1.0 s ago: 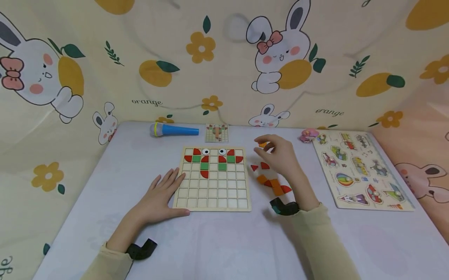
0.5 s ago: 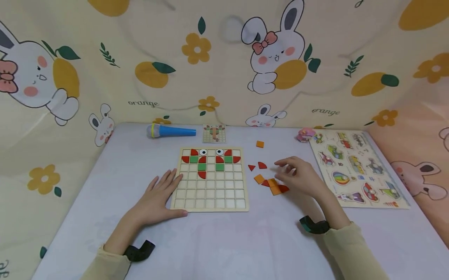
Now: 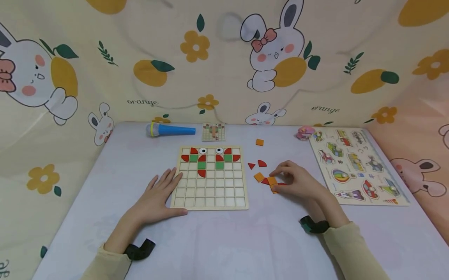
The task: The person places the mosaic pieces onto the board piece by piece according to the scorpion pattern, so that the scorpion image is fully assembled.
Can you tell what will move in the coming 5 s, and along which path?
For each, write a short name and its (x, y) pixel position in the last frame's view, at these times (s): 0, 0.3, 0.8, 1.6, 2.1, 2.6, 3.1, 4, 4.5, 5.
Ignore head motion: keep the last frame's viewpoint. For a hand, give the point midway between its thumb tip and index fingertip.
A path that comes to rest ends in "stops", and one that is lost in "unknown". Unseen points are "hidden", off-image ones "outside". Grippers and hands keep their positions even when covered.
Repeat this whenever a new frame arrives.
red quarter-circle tile: (262, 163) (262, 163) (262, 163) (261, 162) (262, 161) (263, 160) (242, 164) (219, 172) stops
right hand: (275, 182) (277, 181) (276, 172) (265, 163) (268, 160) (269, 160) (248, 164) (223, 174) stops

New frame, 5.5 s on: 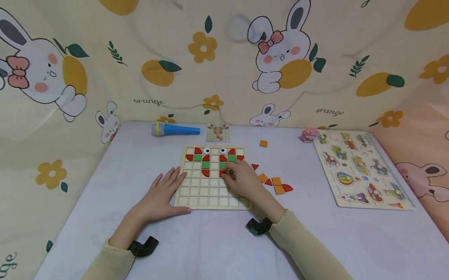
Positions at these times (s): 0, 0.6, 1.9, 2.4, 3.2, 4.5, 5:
orange square tile: (264, 144) (264, 144) (264, 144) (263, 144) (216, 155) (214, 158) (214, 158)
right hand: (226, 175) (266, 154) (273, 154) (267, 146) (220, 156) (226, 169) (226, 176)

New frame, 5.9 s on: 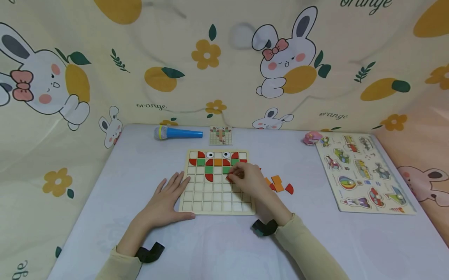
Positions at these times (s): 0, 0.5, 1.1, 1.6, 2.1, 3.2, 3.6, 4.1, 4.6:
orange square tile: (276, 180) (276, 180) (276, 180) (276, 180) (276, 180) (279, 180) (282, 178) (277, 175) (229, 164)
right hand: (232, 176) (230, 177) (230, 179) (230, 178) (231, 177) (279, 179) (285, 179) (282, 175) (235, 166)

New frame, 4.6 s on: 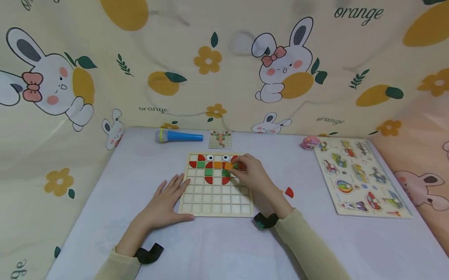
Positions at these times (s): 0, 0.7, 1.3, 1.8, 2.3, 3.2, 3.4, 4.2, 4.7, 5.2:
orange square tile: (229, 166) (218, 172) stops
orange square tile: (265, 185) (265, 185) (265, 185) (265, 185) (262, 184) (219, 181) stops
right hand: (235, 168) (222, 172) (268, 172) (271, 187) (269, 186) (225, 182) (224, 181) (236, 173) (247, 179) (228, 182)

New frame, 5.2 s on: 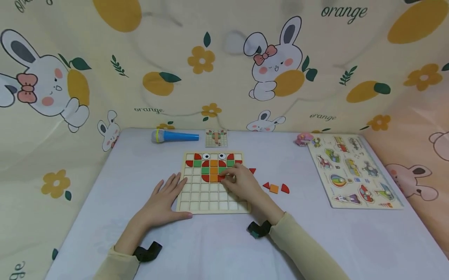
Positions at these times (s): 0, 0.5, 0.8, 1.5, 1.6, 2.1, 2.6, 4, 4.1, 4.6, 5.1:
orange square tile: (274, 188) (274, 188) (274, 189) (274, 189) (273, 187) (224, 176) (214, 185) stops
right hand: (224, 179) (224, 179) (242, 177) (277, 189) (276, 187) (228, 177) (217, 186) (288, 191) (288, 191) (289, 191) (287, 188)

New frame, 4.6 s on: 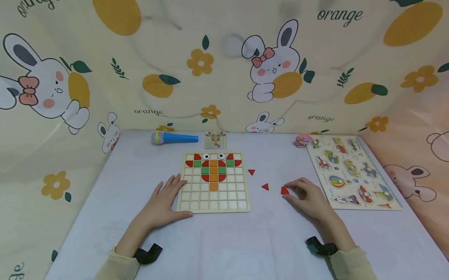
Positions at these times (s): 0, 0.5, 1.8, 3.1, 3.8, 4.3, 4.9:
red quarter-circle tile: (284, 191) (283, 188) (220, 189) (215, 194) stops
right hand: (288, 192) (286, 189) (222, 192) (217, 196) (216, 196) (218, 194) (216, 198)

